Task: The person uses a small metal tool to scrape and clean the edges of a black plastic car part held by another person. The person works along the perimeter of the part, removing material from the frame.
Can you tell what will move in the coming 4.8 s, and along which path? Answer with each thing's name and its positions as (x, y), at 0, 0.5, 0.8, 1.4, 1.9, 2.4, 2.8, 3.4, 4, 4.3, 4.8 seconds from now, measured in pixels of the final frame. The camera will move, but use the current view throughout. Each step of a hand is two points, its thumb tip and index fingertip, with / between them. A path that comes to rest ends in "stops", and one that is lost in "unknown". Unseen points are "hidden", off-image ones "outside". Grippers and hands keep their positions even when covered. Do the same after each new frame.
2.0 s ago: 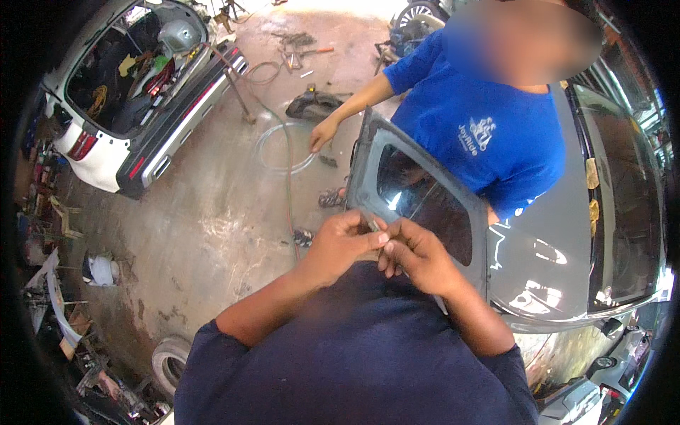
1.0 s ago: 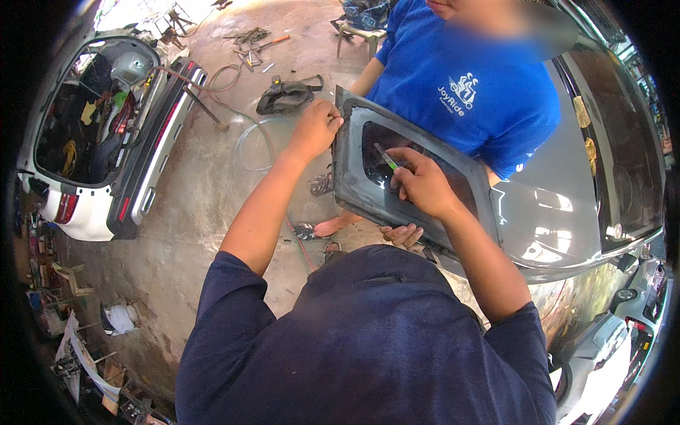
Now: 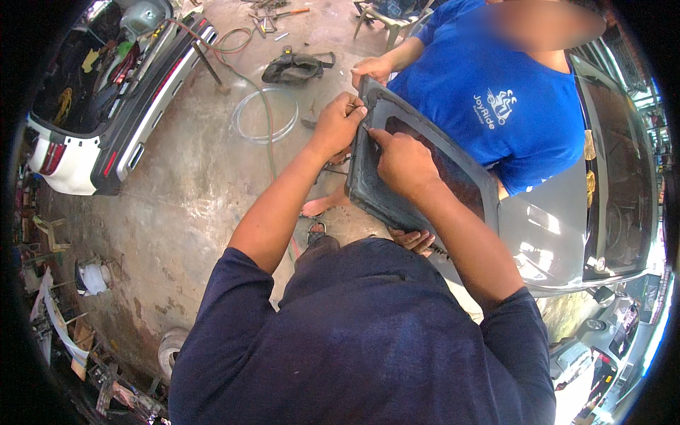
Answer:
green utility knife: (369, 130) (372, 129) (374, 128) (377, 130) (374, 128) (375, 128) (377, 124) (376, 133) (383, 129) (383, 142) (401, 143)
left hand: (363, 109)/(358, 107) (367, 113)/(362, 110) (366, 114)/(361, 111) (367, 113)/(361, 110) (365, 115)/(358, 112) (366, 116)/(361, 112) (366, 117)/(361, 113) (367, 117)/(361, 113) (365, 117)/(359, 114) (375, 134)/(361, 110) (371, 114)/(364, 98)
right hand: (387, 153)/(375, 135) (385, 154)/(380, 139) (390, 154)/(380, 136) (391, 155)/(386, 139) (392, 149)/(380, 133) (390, 151)/(386, 139) (388, 149)/(386, 138) (389, 156)/(382, 143) (395, 154)/(386, 136) (398, 160)/(387, 141) (406, 152)/(399, 131)

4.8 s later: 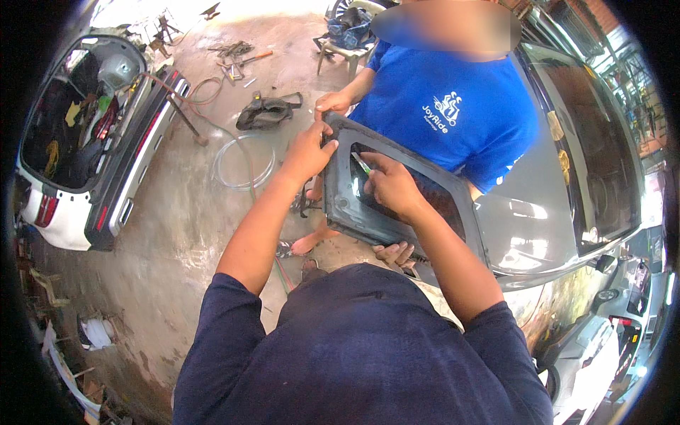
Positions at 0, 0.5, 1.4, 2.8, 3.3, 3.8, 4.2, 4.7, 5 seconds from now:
green utility knife: (365, 167) (344, 148) (344, 158) (341, 164) (340, 161) (343, 151) (382, 173) (411, 206) (359, 169)
black-framed car quarter window: (406, 191) (404, 196) (407, 203) (409, 200) (408, 202) (407, 201) (404, 200) (391, 198) (395, 201)
left hand: (335, 145)/(327, 131) (330, 141)/(325, 138) (330, 143)/(323, 143) (335, 142)/(329, 142) (335, 144)/(329, 143) (334, 142)/(328, 141) (342, 146)/(330, 128) (319, 137)/(319, 131) (316, 135)/(315, 127)
right hand: (371, 173)/(362, 156) (354, 156)/(345, 146) (356, 166)/(345, 156) (351, 182)/(349, 170) (348, 176)/(347, 169) (355, 169)/(351, 161) (387, 179)/(379, 160) (417, 212)/(408, 195) (369, 176)/(358, 157)

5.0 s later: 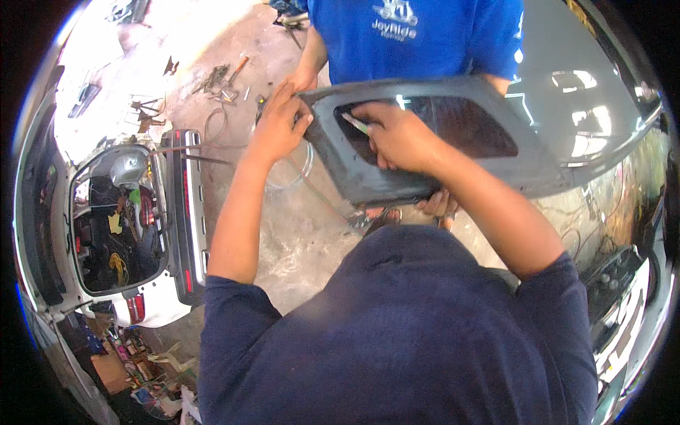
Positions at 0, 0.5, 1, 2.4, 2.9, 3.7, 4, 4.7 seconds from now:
green utility knife: (361, 126) (327, 118) (332, 125) (333, 132) (329, 120) (333, 127) (322, 113) (315, 114)
left hand: (306, 116)/(300, 111) (309, 125)/(301, 122) (314, 128)/(306, 126) (319, 128)/(320, 133) (315, 124)/(322, 129) (308, 120)/(321, 118) (306, 120)/(319, 118) (297, 115)/(309, 119)
right hand: (375, 128)/(355, 115) (333, 121)/(325, 114) (342, 133)/(334, 124) (359, 144)/(338, 131) (353, 129)/(334, 116) (354, 132)/(337, 122) (340, 129)/(329, 113) (334, 133)/(321, 118)

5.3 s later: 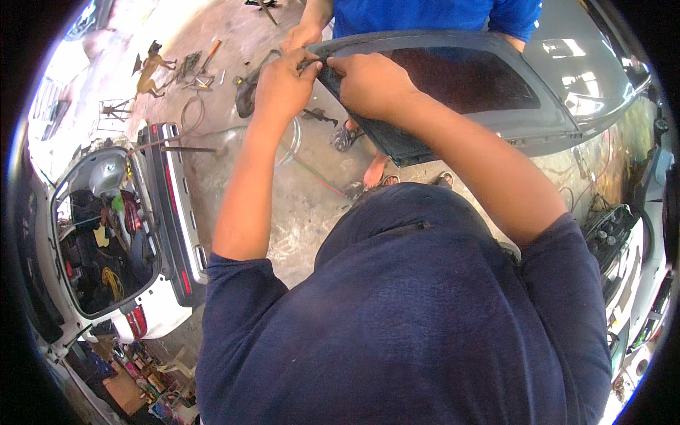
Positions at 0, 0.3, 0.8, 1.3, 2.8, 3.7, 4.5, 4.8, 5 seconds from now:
green utility knife: (328, 65) (338, 65) (329, 69) (334, 66) (349, 79) (367, 101) (381, 108) stops
black-framed car quarter window: (439, 90) (438, 90) (442, 89) (447, 91) (463, 95) (457, 95) (461, 97) stops
left hand: (317, 66)/(310, 62) (313, 60)/(311, 60) (310, 60)/(315, 59) (310, 62)/(318, 63) (328, 32)/(318, 28) (329, 57)/(321, 56) (338, 64)/(330, 63) stops
right hand: (342, 88)/(332, 73) (354, 80)/(335, 66) (349, 83)/(334, 71) (360, 75)/(340, 63) (359, 116)/(356, 81) (383, 108)/(373, 101) (392, 128)/(390, 109) (400, 123)/(397, 112) (399, 117)/(394, 109)

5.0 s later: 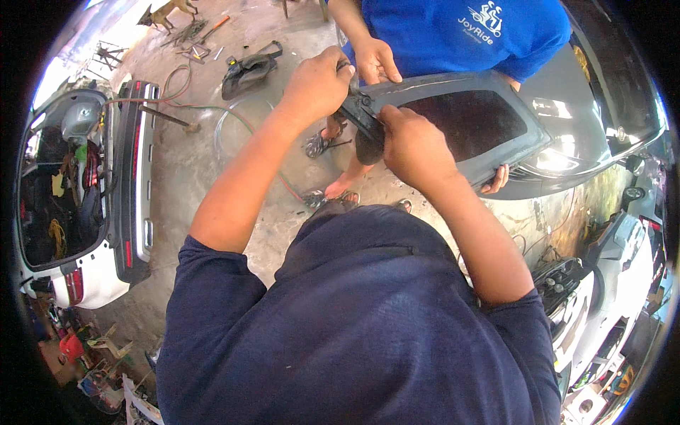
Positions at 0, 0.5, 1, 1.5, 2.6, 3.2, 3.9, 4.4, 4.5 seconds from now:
green utility knife: (380, 118) (366, 102) (365, 101) (379, 105) (376, 108) (383, 107) (392, 118) (415, 127) (416, 123)
left hand: (350, 69)/(341, 65) (346, 68)/(336, 63) (343, 70)/(331, 67) (348, 68)/(341, 64) (352, 73)/(345, 68) (358, 73)/(349, 67) (360, 74)/(348, 60) (350, 89)/(343, 81) (349, 87)/(344, 80)
right hand: (393, 131)/(389, 123) (364, 135)/(376, 110) (379, 124)/(374, 113) (392, 116)/(385, 110) (391, 122)/(385, 112) (394, 125)/(391, 113) (405, 128)/(399, 116) (419, 134)/(412, 119) (421, 131)/(413, 114)

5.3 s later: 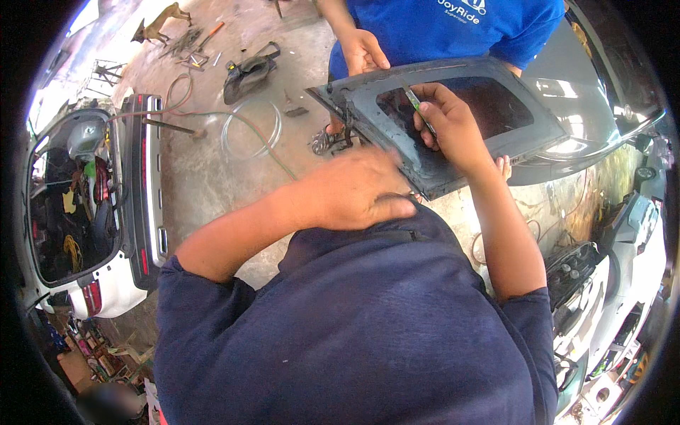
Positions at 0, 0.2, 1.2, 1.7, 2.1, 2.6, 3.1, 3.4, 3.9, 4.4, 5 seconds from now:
green utility knife: (420, 109) (421, 107) (395, 104) (398, 98) (405, 98) (384, 124) (362, 101) (359, 104) (357, 110) (362, 124) (375, 123)
black-framed car quarter window: (446, 119) (446, 119) (443, 116) (453, 106) (453, 107) (460, 124) (465, 123) (468, 124) (468, 123) (462, 127) (465, 128)
left hand: (397, 198)/(400, 172) (405, 213)/(403, 181) (306, 90)/(300, 80) (334, 101)/(323, 80) (321, 87)/(317, 83) (344, 89)/(344, 81) (352, 89)/(346, 81) (347, 87)/(345, 81) (346, 97)/(344, 93) (349, 102)/(348, 99) (354, 109)/(349, 106)
right hand: (422, 104)/(409, 94) (422, 104)/(411, 94) (405, 109)/(403, 94) (404, 101)/(396, 91) (408, 102)/(400, 93) (400, 139)/(392, 121) (381, 123)/(376, 108) (377, 130)/(372, 114) (373, 136)/(372, 120) (375, 157)/(378, 131) (388, 145)/(389, 130)

